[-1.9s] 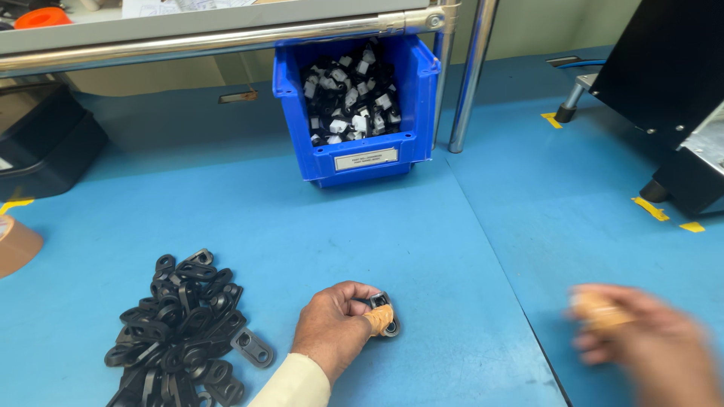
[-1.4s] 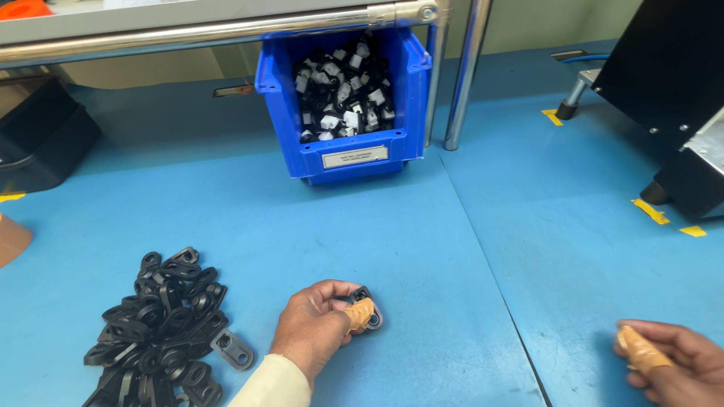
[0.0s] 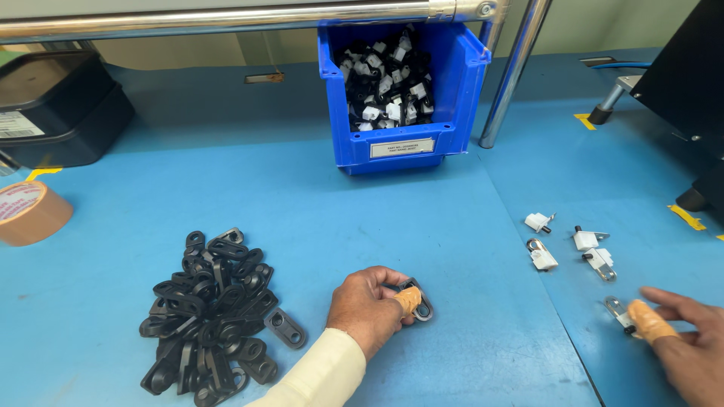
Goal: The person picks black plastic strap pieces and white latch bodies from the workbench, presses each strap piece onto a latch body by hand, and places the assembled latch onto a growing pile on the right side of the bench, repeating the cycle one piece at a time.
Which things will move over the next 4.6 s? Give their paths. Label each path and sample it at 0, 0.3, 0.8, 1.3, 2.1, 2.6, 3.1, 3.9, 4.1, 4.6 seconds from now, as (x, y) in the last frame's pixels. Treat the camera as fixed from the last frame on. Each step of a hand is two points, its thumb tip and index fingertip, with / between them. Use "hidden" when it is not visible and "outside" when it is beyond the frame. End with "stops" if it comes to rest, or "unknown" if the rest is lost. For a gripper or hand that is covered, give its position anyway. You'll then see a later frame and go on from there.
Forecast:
black plastic strap piece: (417, 300) (417, 302) (418, 302) (419, 302) (416, 308) (436, 315) (459, 330) (439, 310) hidden hidden
white latch body with metal tab: (624, 318) (626, 304) (621, 293) (620, 300) (490, 298) (482, 290) (473, 304) (459, 308) (453, 312) (446, 304)
left hand: (395, 306)/(405, 284) (391, 310)/(407, 280) (395, 308)/(406, 287) (395, 311)/(406, 288) (410, 306)/(399, 295) (419, 307)/(416, 305) (450, 314)/(440, 309) (431, 309)/(429, 313) (424, 304)/(432, 319) (427, 312)/(424, 299)
right hand: (653, 330)/(647, 291) (642, 333)/(612, 312) (614, 312)/(623, 276) (643, 316)/(644, 284) (490, 316)/(493, 272) (483, 300)/(487, 281) (472, 314)/(480, 292) (461, 325)/(466, 291) (463, 329)/(459, 297) (454, 313)/(447, 288)

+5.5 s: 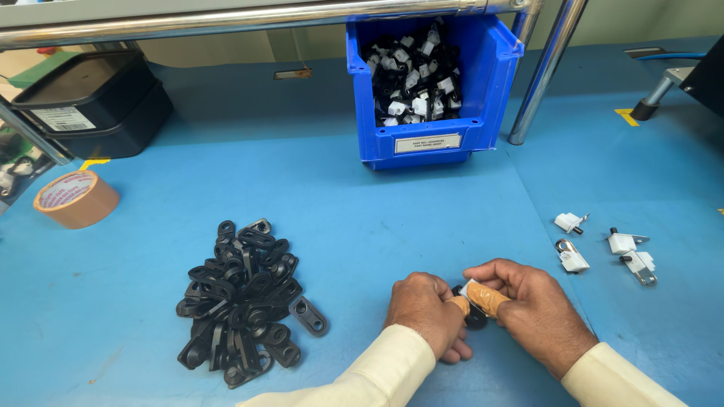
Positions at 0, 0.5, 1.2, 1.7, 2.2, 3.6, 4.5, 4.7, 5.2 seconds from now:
black plastic strap piece: (472, 310) (465, 310) (449, 294) (461, 308) (451, 307) (431, 294) (409, 304) (402, 295) (408, 309)
white latch body with metal tab: (468, 289) (470, 285) (452, 286) (455, 297) (449, 304) (440, 295) (417, 305) (409, 296) (406, 307)
left hand: (447, 309)/(459, 317) (447, 314)/(460, 309) (468, 305)/(445, 280) (466, 318)/(454, 289) (464, 319)/(444, 294) (439, 321)/(434, 282) (415, 328)/(417, 294) (410, 318)/(415, 281) (412, 329)/(417, 292)
right hand: (475, 291)/(465, 280) (471, 293)/(471, 275) (471, 290)/(464, 266) (472, 294)/(478, 306) (484, 313)/(470, 304) (450, 301)/(452, 287) (429, 313)/(426, 301) (424, 296)/(423, 289) (422, 306)/(423, 321)

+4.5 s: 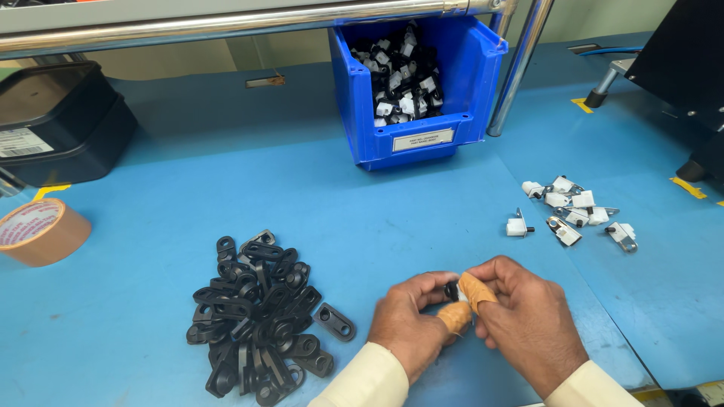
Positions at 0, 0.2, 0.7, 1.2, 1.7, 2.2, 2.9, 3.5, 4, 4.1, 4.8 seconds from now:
black plastic strap piece: (452, 291) (445, 283) (450, 296) (447, 295) (458, 293) (466, 294) (469, 271) (478, 273) (475, 284) (474, 284) (487, 292)
white latch body with metal tab: (460, 291) (451, 283) (448, 294) (442, 294) (453, 292) (467, 295) (470, 273) (478, 273) (475, 288) (474, 285) (486, 285)
left hand: (464, 312)/(456, 281) (459, 303)/(452, 268) (460, 313)/(454, 279) (458, 305)/(447, 283) (460, 308)/(444, 285) (467, 307)/(467, 282) (458, 304)/(463, 278) (470, 297)/(471, 281) (467, 310)/(465, 290) (466, 296)/(464, 294) (480, 286)/(471, 283)
right hand: (475, 296)/(468, 285) (468, 280)/(463, 275) (462, 291)/(464, 305) (493, 329)/(466, 290) (495, 295)/(475, 297) (490, 291)/(483, 293) (495, 284)/(477, 277) (506, 283)/(485, 277) (509, 270)/(486, 272) (504, 264)/(482, 278) (497, 275)/(483, 270)

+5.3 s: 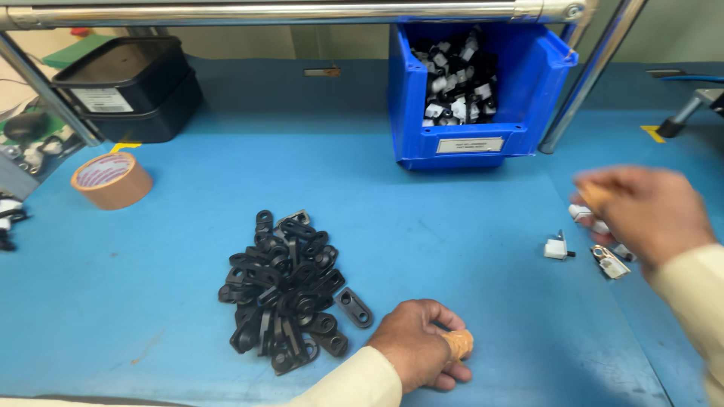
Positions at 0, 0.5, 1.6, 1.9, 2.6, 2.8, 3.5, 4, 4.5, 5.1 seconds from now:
black plastic strap piece: (354, 308) (354, 308) (482, 310) (507, 314) hidden hidden (494, 291) (500, 301) stops
white latch body with metal tab: (557, 248) (577, 260) (544, 287) (523, 294) (509, 300) (507, 298) (503, 280) (501, 281) (501, 279) (509, 275)
left hand: (467, 338)/(461, 333) (328, 265)/(328, 248) (475, 298)/(472, 284) (500, 301)/(488, 291) (479, 290)/(486, 304) (482, 281)/(483, 294) (488, 304)/(487, 303) (485, 299)/(494, 304) (491, 295)/(494, 303) (500, 296)/(497, 302)
right hand: (581, 187)/(571, 179) (560, 269)/(565, 245) (534, 295)/(551, 277) (525, 306)/(529, 296) (527, 320)/(518, 287) (526, 310)/(512, 281) (510, 289)/(499, 273) (510, 287)/(499, 273) (507, 283)/(495, 273) (525, 286)/(507, 267)

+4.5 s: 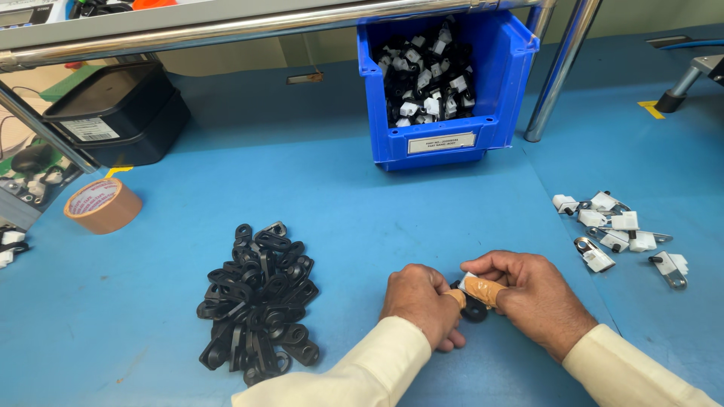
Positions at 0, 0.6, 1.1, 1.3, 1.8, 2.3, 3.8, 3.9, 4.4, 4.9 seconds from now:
black plastic strap piece: (471, 303) (470, 306) (466, 298) (450, 293) (455, 304) (449, 299) (474, 308) (472, 307) (468, 293) (461, 299)
white latch body with metal tab: (467, 282) (472, 277) (471, 291) (455, 285) (452, 299) (448, 296) (473, 305) (469, 305) (469, 290) (465, 294)
left hand: (451, 300)/(454, 308) (459, 301)/(456, 307) (472, 307)/(463, 281) (463, 305)/(446, 279) (455, 320)/(452, 281) (451, 313)/(449, 284) (448, 319)/(454, 307) (450, 311)/(462, 311) (454, 305)/(461, 300) (455, 314)/(455, 304)
right hand: (473, 285)/(463, 274) (488, 288)/(472, 268) (488, 285)/(479, 277) (473, 273)/(467, 281) (472, 296)/(470, 302) (489, 335)/(463, 293) (491, 296)/(484, 313) (492, 296)/(486, 313) (491, 309)/(479, 305) (494, 284)/(480, 309)

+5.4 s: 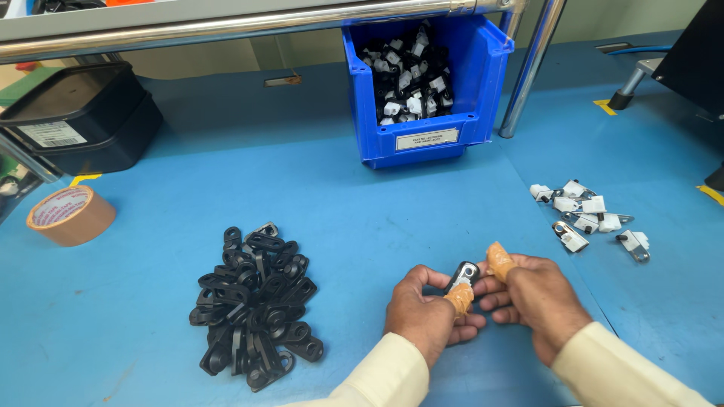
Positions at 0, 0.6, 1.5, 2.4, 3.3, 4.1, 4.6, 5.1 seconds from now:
white latch body with metal tab: (463, 282) (469, 284) (473, 280) (434, 76) hidden hidden hidden hidden
black plastic strap piece: (232, 239) (232, 239) (232, 239) (232, 239) (221, 240) (420, 305) (421, 306) (431, 306)
white latch body with metal tab: (571, 239) (571, 239) (571, 239) (571, 239) (525, 273) (531, 272) (541, 258) (509, 266)
left hand: (454, 299)/(451, 286) (459, 297)/(456, 283) (465, 286)/(461, 279) (413, 286)/(414, 277) (221, 237)/(218, 227) (422, 327)/(413, 307) (410, 305)/(407, 289) (420, 299)/(408, 297)
right hand: (500, 267)/(481, 273) (492, 245)/(480, 264) (496, 291)/(485, 247) (506, 166)/(502, 152) (542, 273)/(525, 255) (547, 299)/(534, 258) (534, 277)/(543, 252) (505, 274)/(510, 253)

